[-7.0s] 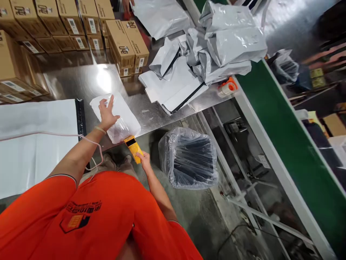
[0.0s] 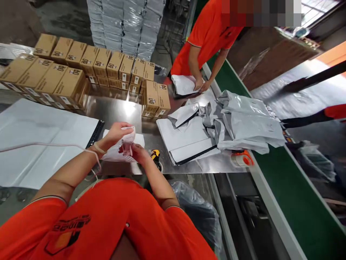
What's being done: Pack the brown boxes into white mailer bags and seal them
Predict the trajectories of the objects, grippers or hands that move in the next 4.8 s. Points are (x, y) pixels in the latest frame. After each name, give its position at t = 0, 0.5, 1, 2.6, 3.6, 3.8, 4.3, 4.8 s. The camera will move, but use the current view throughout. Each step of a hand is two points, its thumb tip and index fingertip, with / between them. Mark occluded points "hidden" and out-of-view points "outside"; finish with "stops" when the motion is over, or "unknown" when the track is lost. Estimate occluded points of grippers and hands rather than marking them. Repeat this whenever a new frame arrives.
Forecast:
printed shipping label: (128, 139) (110, 154) (108, 157) (138, 141) (137, 140) (137, 140) (133, 145) (134, 148)
left hand: (136, 129)/(134, 126) (124, 140)/(123, 142) (123, 145)/(122, 147) (138, 139)/(138, 136) (131, 136)/(127, 133) (132, 136)/(127, 133) (133, 137)/(132, 133) (141, 140)/(141, 136)
right hand: (129, 139)/(125, 147) (123, 138)/(124, 140) (124, 145)/(125, 147) (144, 160)/(146, 158) (135, 144)/(136, 140) (134, 145)/(135, 142) (138, 154)/(138, 156) (130, 158)/(132, 163)

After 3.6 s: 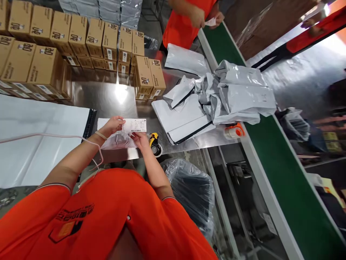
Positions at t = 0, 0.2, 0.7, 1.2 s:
printed shipping label: (134, 126) (135, 126) (131, 131) (132, 134)
left hand: (128, 123)/(123, 120) (128, 123)/(123, 120) (130, 124)/(128, 119) (138, 126)/(138, 122)
right hand: (133, 131)/(134, 126) (132, 131)/(133, 129) (137, 140)/(138, 142) (130, 145)/(132, 149)

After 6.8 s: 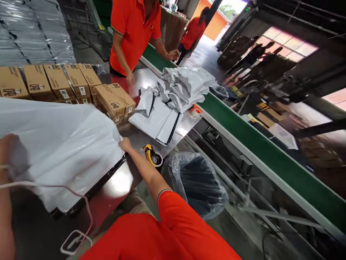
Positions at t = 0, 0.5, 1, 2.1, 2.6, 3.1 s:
stack of large white mailer bags: (65, 152) (80, 150) (83, 150) stops
bin with clear plastic liner: (196, 184) (196, 184) (196, 184) (214, 185) (209, 192) (231, 186)
right hand: (121, 144)/(120, 143) (120, 146)/(121, 144) (119, 147)/(124, 141) (174, 196)/(179, 188) (182, 201)/(185, 195) (180, 168)/(180, 166)

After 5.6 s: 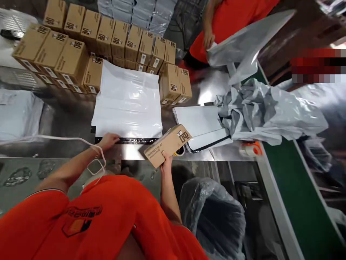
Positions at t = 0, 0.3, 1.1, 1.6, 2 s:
brown cardboard box: (168, 146) (157, 156) (159, 150) (163, 161) hidden
small white paper label: hidden hidden (150, 141) (146, 146) (141, 141)
left hand: (123, 142)/(122, 140) (117, 136)/(115, 137) (150, 144)/(144, 138) (145, 148)/(146, 146) (140, 138)/(139, 135)
right hand: (162, 150)/(166, 145) (157, 162)/(157, 157) (165, 154)/(157, 152) (161, 165)/(156, 162) unknown

